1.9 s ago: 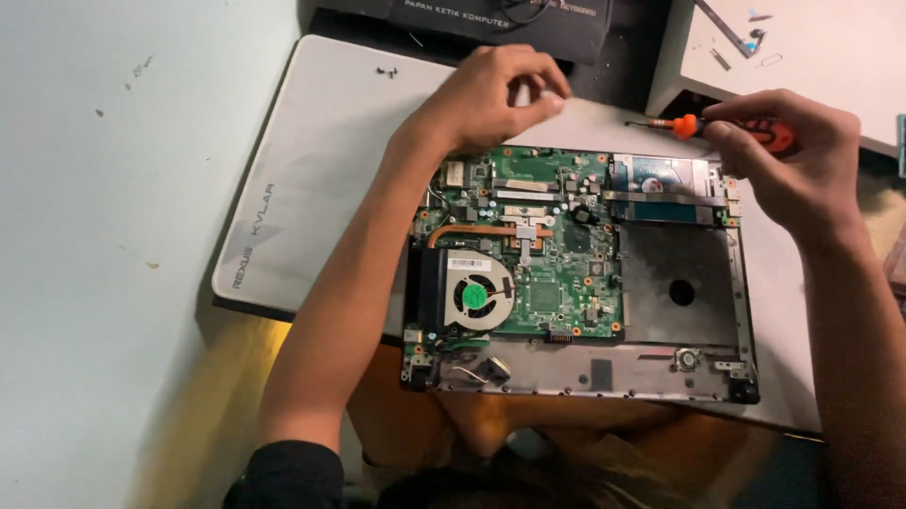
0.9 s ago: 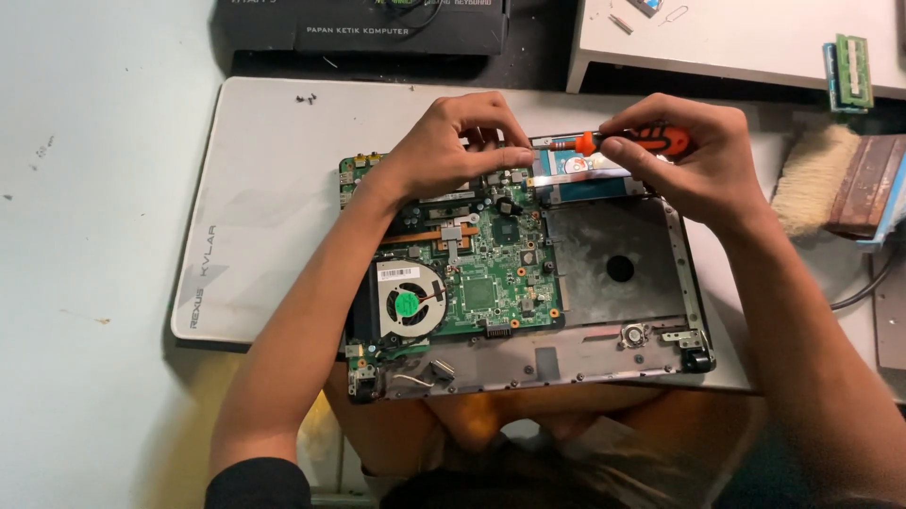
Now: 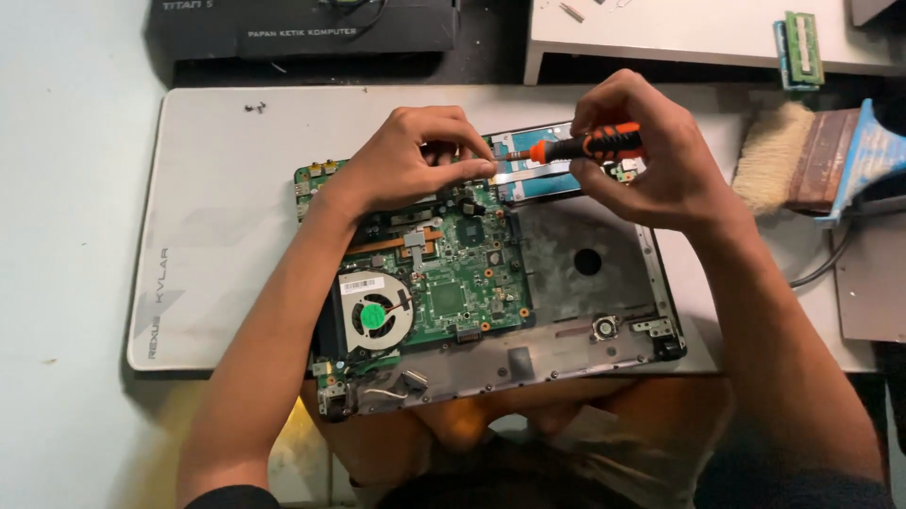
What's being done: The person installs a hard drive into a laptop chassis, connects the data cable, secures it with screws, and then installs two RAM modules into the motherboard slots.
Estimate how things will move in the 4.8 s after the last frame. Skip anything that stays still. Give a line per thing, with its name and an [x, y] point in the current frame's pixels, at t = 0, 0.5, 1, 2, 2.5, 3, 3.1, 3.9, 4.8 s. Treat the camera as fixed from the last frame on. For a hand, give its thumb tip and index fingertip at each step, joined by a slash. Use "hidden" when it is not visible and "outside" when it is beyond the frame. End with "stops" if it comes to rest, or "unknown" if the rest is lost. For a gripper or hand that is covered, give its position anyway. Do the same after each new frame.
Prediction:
orange and black screwdriver: [578, 147] [716, 72] [694, 86] [647, 90] [647, 77] [647, 64] [630, 111] [654, 63] [648, 65]
left hand: [493, 171]/[493, 168] [482, 145]/[480, 141] [482, 144]/[476, 144] [480, 139]/[483, 137] [651, 119]/[637, 111] [649, 105]/[652, 105] [656, 127]/[642, 98] [657, 127]/[654, 108] [645, 135]/[649, 67]
right hand: [581, 158]/[583, 128] [712, 60]/[732, 30] [685, 76]/[694, 55] [622, 36]/[703, 45] [622, 35]/[675, 67] [629, 83]/[665, 67] [618, 43]/[681, 67] [638, 59]/[707, 77] [643, 47]/[706, 83]

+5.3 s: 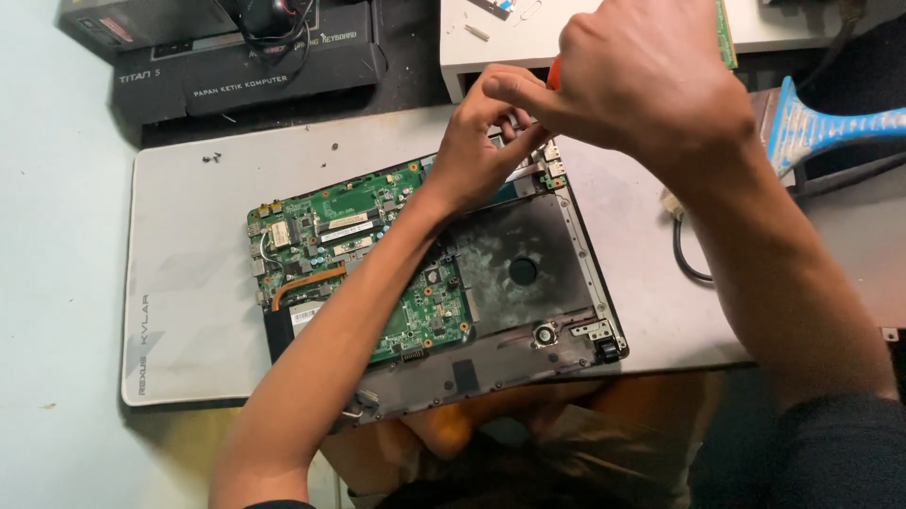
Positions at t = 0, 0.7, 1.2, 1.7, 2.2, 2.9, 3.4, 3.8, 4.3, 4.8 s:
orange and black screwdriver: [555, 76] [548, 86] [567, 87] [561, 86] [562, 93] [428, 123] [403, 123] [397, 120] [389, 134] [603, 107]
left hand: [555, 123]/[551, 109] [560, 125]/[565, 81] [552, 120]/[554, 104] [526, 126]/[555, 105] [361, 7]/[395, 6] [320, 157]/[320, 161] [293, 123]/[302, 118] [311, 129]/[327, 122] [306, 131]/[319, 112] [280, 112]/[300, 111]
right hand: [488, 70]/[606, 96] [556, 80]/[609, 94] [536, 100]/[590, 82] [535, 98]/[594, 86] [537, 117]/[575, 80] [424, 142]/[413, 121] [402, 145]/[388, 119] [398, 144]/[383, 112] [387, 151]/[372, 125] [590, 123]/[597, 109]

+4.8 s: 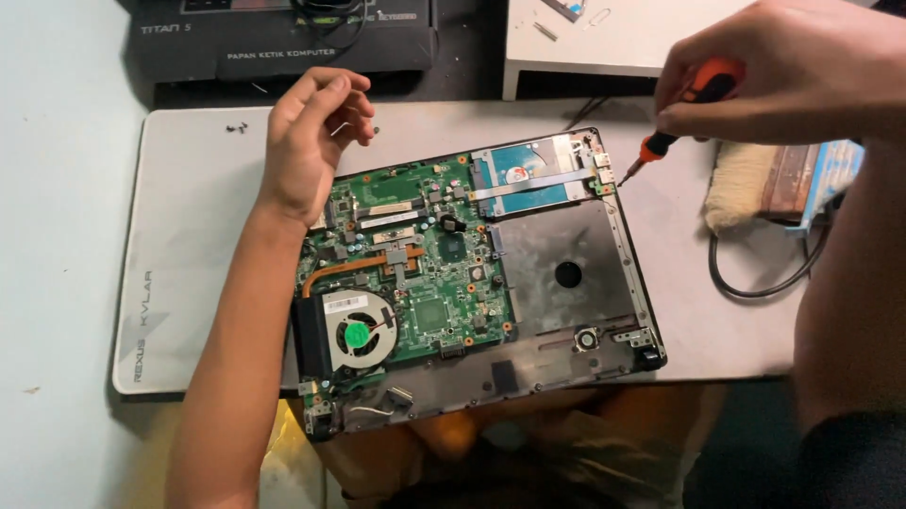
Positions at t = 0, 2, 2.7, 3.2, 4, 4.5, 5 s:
orange and black screwdriver: [677, 120] hidden [670, 128] [656, 98] [649, 122] [630, 138] [636, 138]
left hand: [346, 88]/[364, 90] [339, 121]/[351, 114] [349, 126]/[351, 124] stops

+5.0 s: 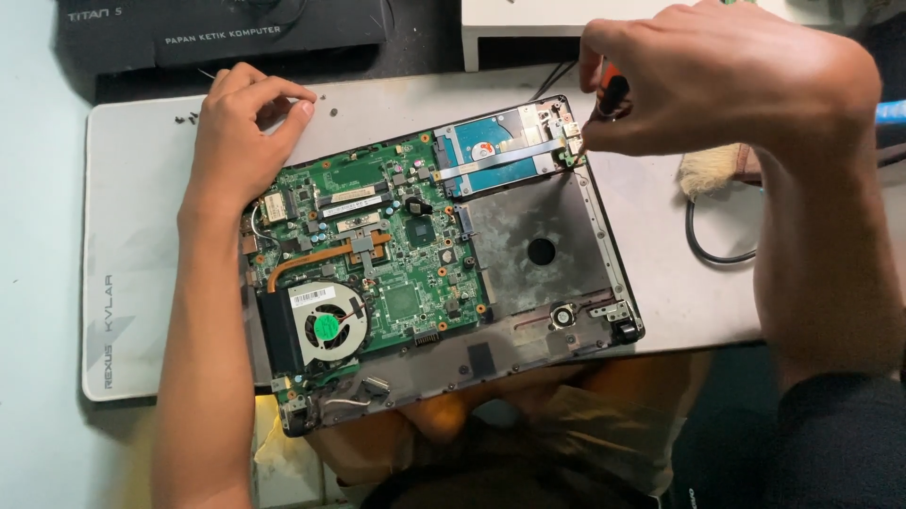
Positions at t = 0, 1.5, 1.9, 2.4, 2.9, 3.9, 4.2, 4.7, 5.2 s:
orange and black screwdriver: [607, 102] hidden [561, 117] [585, 112] [583, 118] [625, 206] stops
green RAM module: hidden hidden hidden hidden hidden [741, 42] [722, 36] outside [324, 181]
left hand: [307, 104]/[313, 103] [612, 156]/[604, 130] [575, 157]/[583, 123] [567, 144]/[587, 111] [554, 140]/[585, 100] [547, 131]/[571, 109] [465, 40]/[511, 55] [222, 165]/[248, 168] [315, 191]/[311, 186]
right hand: [593, 131]/[610, 87] [603, 88]/[650, 113] [588, 116]/[610, 118] [607, 124]/[608, 117] [611, 119]/[632, 119] [646, 202]/[662, 170] [703, 47]/[744, 18] [708, 17]/outside [364, 180]/[338, 148]

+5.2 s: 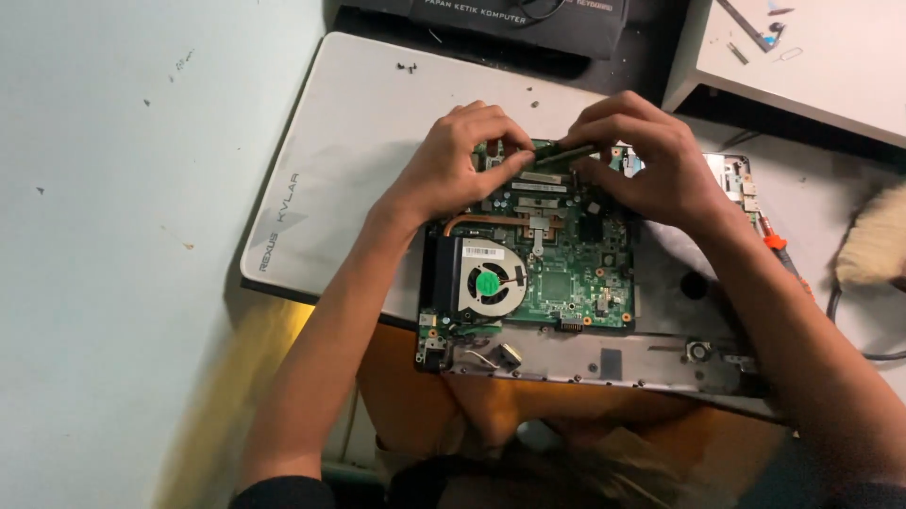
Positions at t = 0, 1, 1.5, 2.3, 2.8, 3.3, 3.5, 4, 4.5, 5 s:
green RAM module: [562, 154] [567, 145] [556, 156] [557, 121] [556, 135] [544, 113] [543, 114] [537, 123] [539, 119] [542, 115]
blue-handled paintbrush: [878, 240] [878, 240] [878, 240] [878, 240] outside outside outside [805, 124] [618, 117] [612, 91]
left hand: [531, 162]/[529, 156] [536, 152]/[539, 134] [541, 144]/[545, 142] [531, 128]/[529, 118] [530, 133]/[532, 119] [529, 125]/[521, 95] [533, 141]/[519, 96] [537, 152]/[528, 102] [548, 144]/[529, 92] [537, 141]/[519, 94]
right hand: [575, 166]/[575, 131] [586, 149]/[585, 108] [578, 152]/[572, 151] [721, 127]/[753, 90] outside outside outside [775, 184]/[882, 126] [628, 141]/[628, 106] [630, 132]/[633, 110]

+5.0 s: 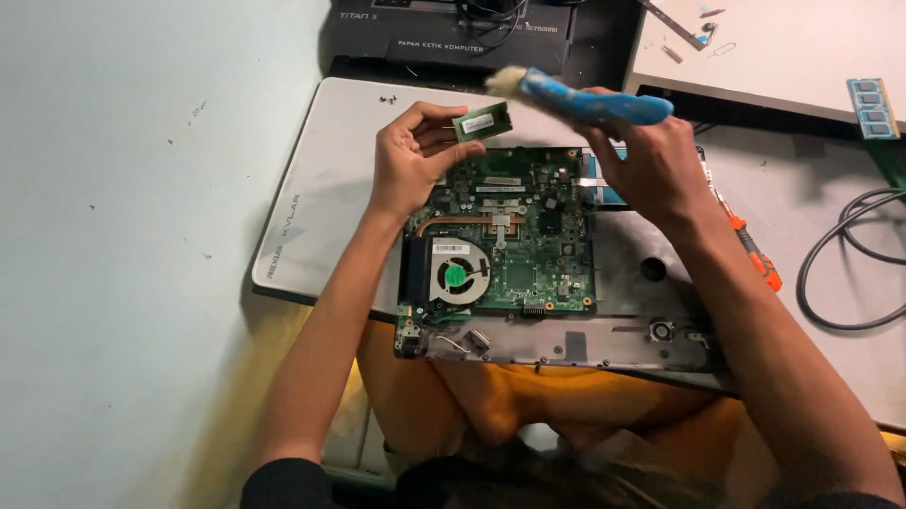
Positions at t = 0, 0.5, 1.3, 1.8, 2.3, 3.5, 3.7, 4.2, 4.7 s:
green RAM module: [483, 122] [476, 125] [476, 126] [435, 99] [480, 132] [488, 141] [486, 144] [486, 138] [462, 129]
blue-handled paintbrush: [569, 100] [565, 130] [586, 100] [565, 132] [580, 106] [602, 114] [584, 130] outside outside
left hand: [487, 146]/[468, 108] [487, 149]/[466, 114] [483, 148]/[462, 120] [451, 117]/[452, 113] [485, 149]/[486, 154] [493, 156]/[484, 165] [489, 158]/[485, 159] [484, 154]/[472, 167] [467, 136]/[469, 138]
right hand: [578, 132]/[576, 113] [569, 139]/[566, 123] [560, 143]/[572, 127] [561, 168]/[562, 146] [569, 141]/[583, 128] [562, 147]/[577, 125] [564, 155]/[582, 138] outside outside

